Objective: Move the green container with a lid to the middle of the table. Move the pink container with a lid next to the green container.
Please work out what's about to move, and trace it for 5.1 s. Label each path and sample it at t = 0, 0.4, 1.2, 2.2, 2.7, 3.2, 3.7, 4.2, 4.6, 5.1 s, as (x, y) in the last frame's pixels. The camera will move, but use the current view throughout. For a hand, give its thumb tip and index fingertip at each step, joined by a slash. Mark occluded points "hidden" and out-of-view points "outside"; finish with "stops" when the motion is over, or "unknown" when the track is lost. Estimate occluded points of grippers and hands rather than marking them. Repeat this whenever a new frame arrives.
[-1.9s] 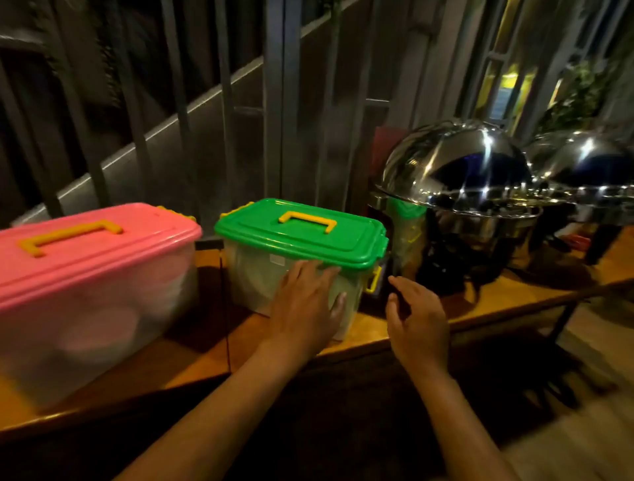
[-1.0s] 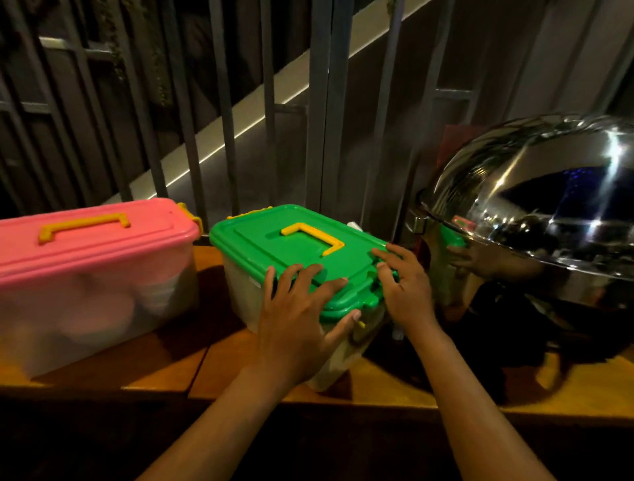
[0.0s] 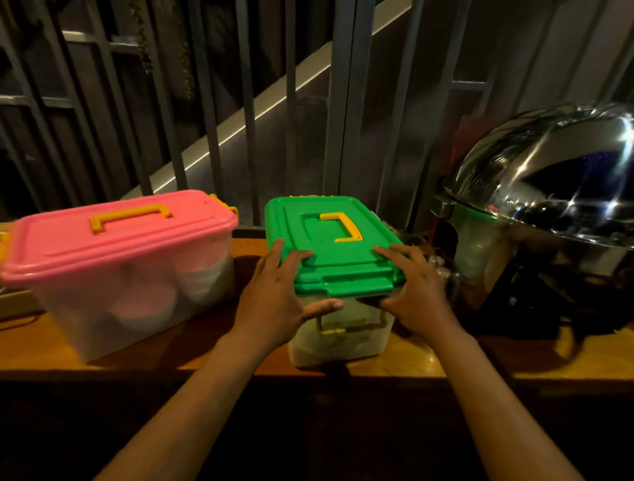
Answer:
clear container with green lid: (337, 276) (327, 258) (330, 235) stops
clear container with pink lid: (127, 266) (127, 266) (127, 266) (127, 266) (151, 260) (191, 263) (231, 254) (234, 249) (235, 250) (264, 248)
left hand: (338, 304)/(310, 253) (321, 280)/(303, 235) (321, 251)/(307, 214) outside/(9, 236) (22, 270)/(22, 222) (122, 278)/(117, 231) (190, 268)/(175, 226) (199, 258)/(185, 220) (170, 258)/(161, 223) outside
right hand: (367, 297)/(377, 248) (355, 279)/(366, 234) (352, 252)/(362, 214) (80, 261)/(86, 227) outside/(37, 249) (143, 273)/(168, 244) (213, 243)/(236, 235) (227, 236)/(247, 229) (205, 242)/(222, 229) (19, 256)/(32, 234)

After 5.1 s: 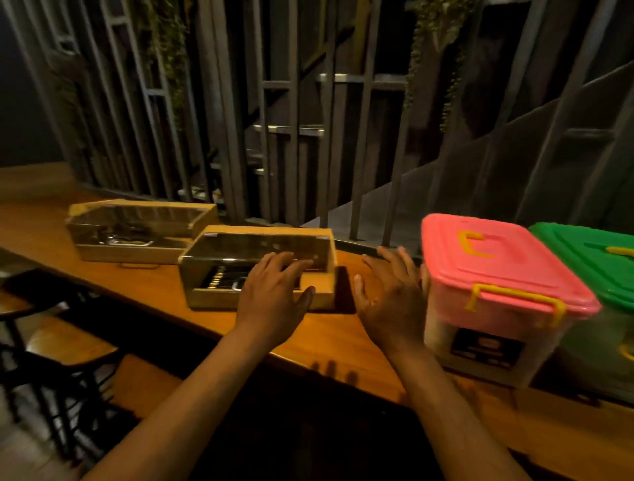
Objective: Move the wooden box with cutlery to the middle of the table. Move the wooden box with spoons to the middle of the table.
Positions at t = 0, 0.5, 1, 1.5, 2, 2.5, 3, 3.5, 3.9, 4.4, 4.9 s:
wooden box with black chopsticks: (258, 266) (258, 266) (269, 264) (253, 268) (260, 274) (323, 284) (362, 291) (360, 291) (372, 288) stops
left hand: (312, 286)/(309, 257) (209, 269)/(206, 245) (203, 252)/(200, 238) (176, 245)/(184, 241) (201, 249)/(203, 244) (272, 267)/(268, 259) (321, 277)/(307, 271) (309, 284)/(302, 271) (199, 275)/(199, 249) (21, 265)/(24, 240) (23, 230)/(23, 210)
right hand: (360, 277)/(363, 257) (241, 275)/(250, 255) (222, 263)/(232, 252) (211, 254)/(234, 252) (207, 285)/(228, 254) (284, 304)/(312, 271) (341, 317)/(364, 280) (341, 304)/(363, 278) (243, 276)/(261, 257) (73, 257)/(94, 241) (59, 227)/(79, 213)

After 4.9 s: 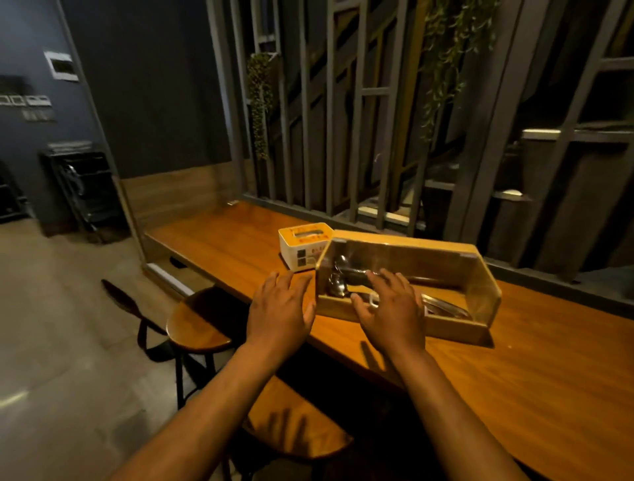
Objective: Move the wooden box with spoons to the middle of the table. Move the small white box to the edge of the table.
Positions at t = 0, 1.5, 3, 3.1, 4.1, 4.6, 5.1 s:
wooden box with metal spoons: (406, 285) (413, 296) outside outside outside stops
left hand: (314, 296)/(308, 264) (374, 279)/(364, 268) outside/(622, 352) outside/(620, 351) (310, 296)/(307, 264) (250, 269)/(247, 245) (293, 250)/(284, 230)
right hand: (350, 291)/(363, 268) (399, 326)/(423, 300) outside outside (364, 301)/(379, 280) (291, 278)/(307, 260) (318, 255)/(328, 226)

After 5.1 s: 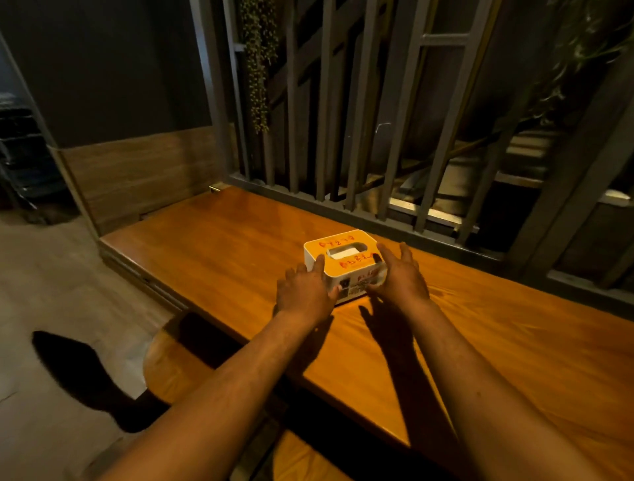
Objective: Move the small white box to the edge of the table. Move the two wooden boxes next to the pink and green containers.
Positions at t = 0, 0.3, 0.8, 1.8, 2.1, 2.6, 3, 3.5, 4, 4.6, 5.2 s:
small white box with orange top: (344, 265) (351, 268) (438, 326) outside outside outside outside outside stops
left hand: (339, 285)/(321, 253) (338, 279)/(323, 252) (422, 337)/(404, 298) outside outside (627, 347)/outside outside outside outside outside outside
right hand: (370, 287)/(380, 243) (369, 293)/(380, 257) (462, 369)/(482, 334) outside outside outside outside outside outside outside outside

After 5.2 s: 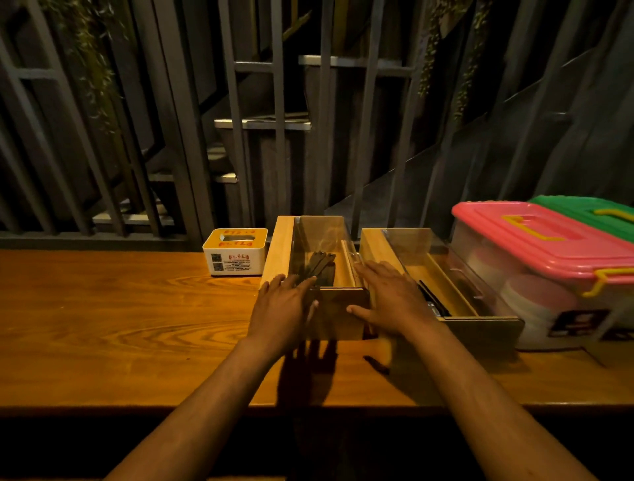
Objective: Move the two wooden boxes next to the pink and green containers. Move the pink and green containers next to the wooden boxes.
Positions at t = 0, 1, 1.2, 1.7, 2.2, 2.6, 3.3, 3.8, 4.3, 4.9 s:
clear container with green lid: (596, 216) (596, 216) (596, 216) (596, 216) (596, 216) (596, 216) (596, 216) (596, 216) outside outside
clear container with pink lid: (540, 270) (540, 270) (540, 270) (540, 270) (540, 270) (490, 267) (491, 253) (507, 249) (527, 249) (527, 249)
wooden box with black chopsticks: (438, 293) (413, 278) (414, 273) (418, 272) (423, 275) stops
wooden box with metal spoons: (315, 275) (300, 274) stops
left hand: (316, 297)/(313, 271) (439, 302)/(434, 273) (435, 294)/(431, 266) (434, 295)/(429, 265) (567, 282)/(558, 257) (628, 282)/(594, 257) (582, 257)/(545, 239) (573, 253)/(543, 234) outside outside
right hand: (347, 305)/(354, 257) (457, 313)/(450, 268) (452, 305)/(445, 262) (459, 307)/(452, 264) (629, 262)/(611, 236) outside/(607, 250) (598, 255)/(567, 230) (594, 254)/(576, 226) outside outside

